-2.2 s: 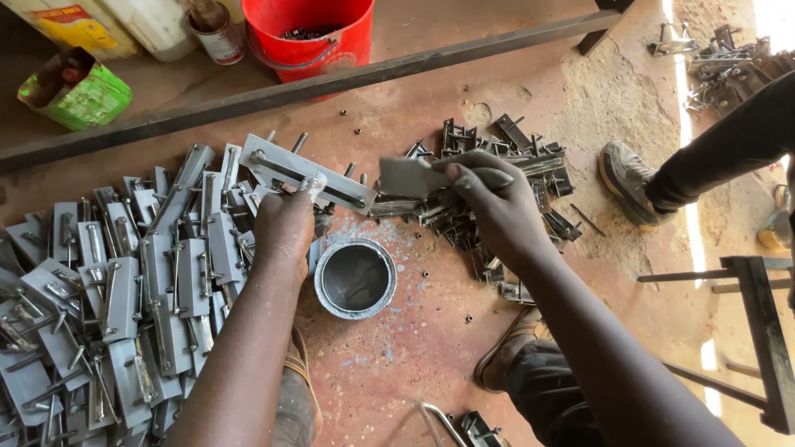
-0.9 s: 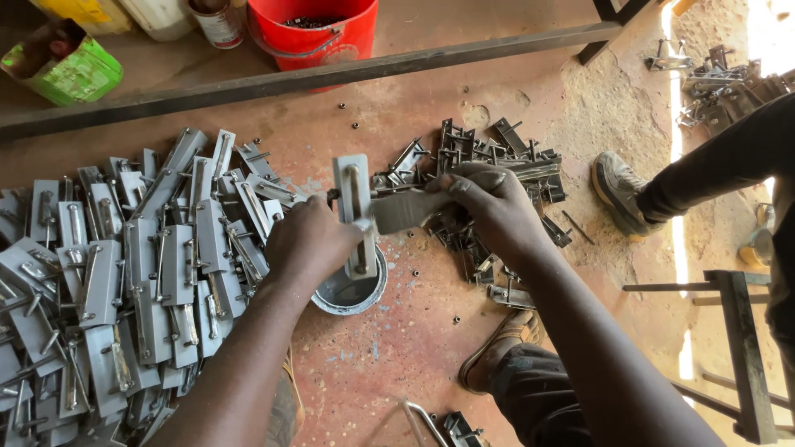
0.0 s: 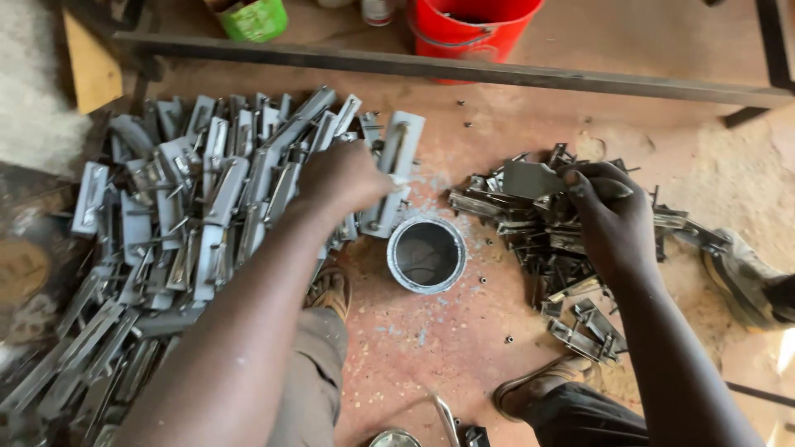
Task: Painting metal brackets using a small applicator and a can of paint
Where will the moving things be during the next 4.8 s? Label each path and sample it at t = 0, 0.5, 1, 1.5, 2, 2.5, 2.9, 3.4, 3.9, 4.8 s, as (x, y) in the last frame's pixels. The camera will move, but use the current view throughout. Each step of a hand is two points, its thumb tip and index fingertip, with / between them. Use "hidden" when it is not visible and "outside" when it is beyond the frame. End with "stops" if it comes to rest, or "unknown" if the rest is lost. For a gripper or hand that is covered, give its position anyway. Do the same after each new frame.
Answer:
flat paintbrush: (562, 184) (530, 205) (634, 204) (671, 253) (671, 272) (606, 257) (522, 237) (572, 264) (533, 250) (553, 258)
grey metal bracket with U-bolt: (393, 171) (238, 244) (253, 206) stops
metal angle bracket with holes: hidden hidden hidden hidden (616, 215) (567, 238) (480, 196) (470, 180) (502, 212) (470, 202)
metal U-bolt: hidden hidden hidden hidden hidden (548, 222) (496, 207) (539, 225) (498, 220) (522, 287)
left hand: (399, 188)/(370, 183) (242, 243)/(220, 260) (456, 190)/(458, 191) (502, 254)/(487, 253) (502, 275)/(492, 275) (552, 200)/(542, 234) (474, 161)/(468, 184) (482, 127)/(466, 164) (494, 203)/(495, 206) (463, 182)/(467, 183)
right hand: (570, 177)/(563, 181) (534, 201)/(530, 201) (679, 149)/(651, 180) (622, 229)/(627, 209) (630, 232)/(638, 224) (567, 249)/(579, 228) (492, 216)/(494, 217) (574, 191)/(566, 207) (499, 230)/(517, 224) (542, 269)/(561, 255)

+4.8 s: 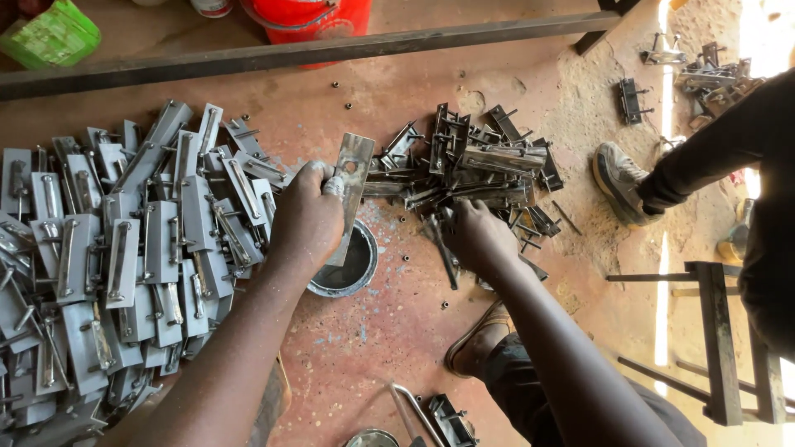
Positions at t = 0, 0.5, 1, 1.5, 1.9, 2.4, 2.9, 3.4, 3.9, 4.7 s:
flat paintbrush: (442, 231) (453, 233) (470, 216) (354, 246) (356, 243) (361, 239) (389, 225) (389, 180) (380, 167) (370, 167)
metal angle bracket with holes: (348, 199) (400, 225) (406, 169) (293, 105) (250, 95) (266, 123) (285, 156) (327, 191) (327, 183) (326, 183)
metal U-bolt: (443, 252) (411, 263) stops
left hand: (333, 180)/(340, 179) (403, 202)/(406, 205) (392, 201)/(388, 205) (302, 165)/(308, 152) (259, 150)/(268, 142) (238, 157)/(243, 139) (236, 162)/(238, 156) (277, 173)/(288, 186) (279, 165)/(290, 180) (283, 164)/(293, 173)
right hand: (446, 237)/(460, 218) (414, 181)/(424, 188) (469, 137)/(452, 162) (345, 248)/(348, 247) (324, 247)/(325, 251) (382, 244)/(379, 229) (420, 202)/(411, 211) (407, 169)/(416, 174) (399, 155)/(408, 163) (385, 152)/(396, 158)

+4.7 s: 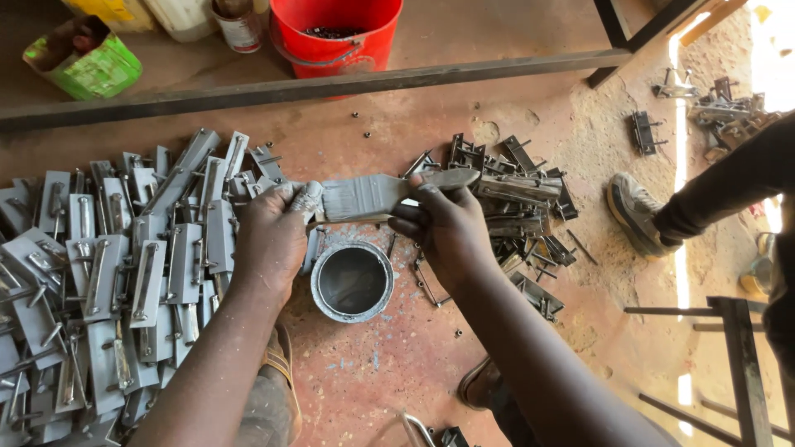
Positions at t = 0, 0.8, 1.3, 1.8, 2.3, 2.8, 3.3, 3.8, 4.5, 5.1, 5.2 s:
flat paintbrush: (397, 191) (468, 177) (439, 177) (422, 194) (404, 198) (398, 199) (458, 170) (378, 209) (488, 161) (373, 221) (415, 197)
metal angle bracket with holes: (355, 205) (343, 197) (342, 193) (342, 213) (355, 199) (360, 199) (356, 200) (341, 186) (352, 200) (361, 194) (360, 191)
left hand: (317, 186)/(325, 196) (287, 189)/(293, 195) (285, 194)/(297, 193) (306, 202)/(304, 212) (308, 198)/(316, 208) (311, 194)/(320, 202) (313, 199)/(313, 208) (287, 195)/(293, 203) (294, 195)/(300, 203) (302, 185)/(309, 193) (300, 187)/(308, 197)
right hand: (413, 177)/(422, 183) (482, 164)/(490, 170) (463, 165)/(460, 165) (435, 185)/(434, 179) (419, 190)/(421, 181) (410, 192)/(414, 190) (467, 162)/(471, 154) (386, 227)/(381, 228) (496, 159)/(494, 148) (390, 219)/(385, 207) (426, 196)/(423, 183)

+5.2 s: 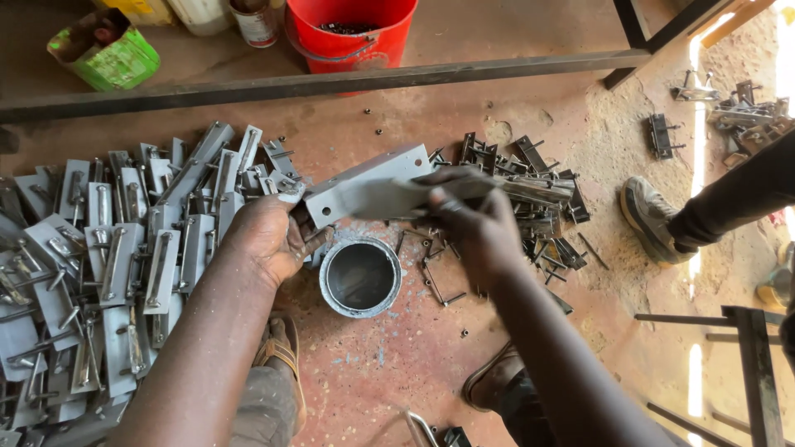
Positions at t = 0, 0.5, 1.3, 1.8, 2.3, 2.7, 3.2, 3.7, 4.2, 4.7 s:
flat paintbrush: (422, 194) (398, 206) (472, 180) (490, 175) (408, 220) (400, 234) (381, 253) (464, 187) (464, 194) (433, 189)
metal angle bracket with holes: (368, 186) (362, 188) (368, 194) (355, 242) (382, 243) (418, 237) (411, 218) (367, 186) (384, 193) (385, 196)
left hand: (308, 182)/(316, 192) (308, 179)/(306, 188) (309, 176)/(320, 184) (317, 235)/(324, 230) (359, 244)/(365, 232) (366, 208)/(351, 215) (365, 234)/(367, 243) (322, 202)/(328, 201) (333, 198)/(341, 221) (333, 207)/(341, 225)
right hand: (433, 193)/(430, 180) (416, 199)/(415, 187) (485, 163)/(491, 164) (494, 160)/(500, 161) (391, 234)/(393, 219) (390, 224)/(396, 227) (384, 242)/(389, 243) (476, 161)/(471, 180) (463, 164)/(464, 187) (450, 166)/(448, 185)

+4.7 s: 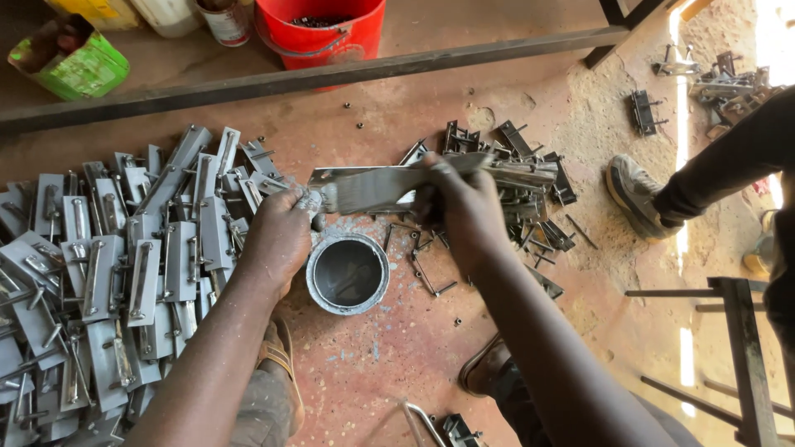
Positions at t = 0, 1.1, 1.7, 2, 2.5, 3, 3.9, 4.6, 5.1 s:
flat paintbrush: (410, 180) (406, 173) (372, 189) (421, 168) (391, 167) (404, 164) (426, 156) (396, 240) (395, 242)
metal angle bracket with holes: (364, 190) (367, 196) (345, 207) (353, 184) (353, 188) (354, 182) (353, 168) (380, 161) (394, 166)
left hand: (312, 205)/(322, 222) (321, 202)/(334, 211) (322, 214)/(331, 219) (322, 204)/(328, 208) (327, 202)/(326, 207) (322, 202)/(323, 204) (326, 209)/(314, 210) (344, 189)/(349, 210) (365, 189)/(364, 215)
right hand: (425, 155)/(425, 174) (422, 161)/(413, 157) (375, 193)/(368, 177) (428, 163)/(422, 157) (404, 170)/(395, 159) (414, 166)/(408, 155) (435, 155)/(428, 151) (378, 185)/(367, 204) (388, 189)/(388, 202)

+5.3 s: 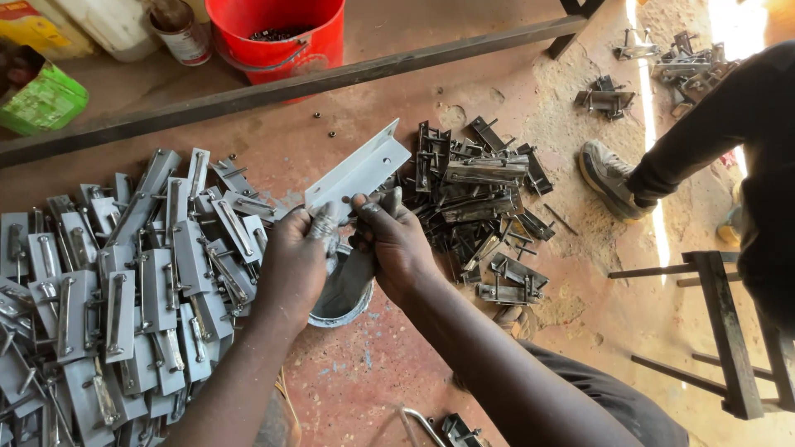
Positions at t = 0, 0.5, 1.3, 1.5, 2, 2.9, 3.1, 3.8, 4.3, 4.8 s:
flat paintbrush: (364, 255) (421, 177) (440, 138) (374, 162) (430, 159) (446, 139) (455, 130) (400, 173) (439, 148) (437, 159)
metal angle bracket with holes: (356, 174) (302, 167) (315, 183) (329, 198) (330, 190) (327, 188) (321, 185) (333, 192) (320, 190) (320, 190)
left hand: (336, 206)/(333, 238) (269, 197)/(284, 218) (282, 214)/(281, 232) (304, 220)/(306, 232) (300, 218)/(306, 229) (287, 212)/(288, 229) (281, 206)/(282, 226) (285, 211)/(295, 202) (275, 204)/(286, 213) (280, 208)/(289, 223)
right hand: (353, 197)/(359, 211) (424, 136)/(415, 170) (442, 134)/(439, 128) (387, 154)/(378, 146) (429, 158)/(423, 148) (450, 125)/(448, 131) (475, 110)/(463, 117) (402, 139)/(401, 157) (447, 125)/(443, 141) (440, 145)/(437, 157)

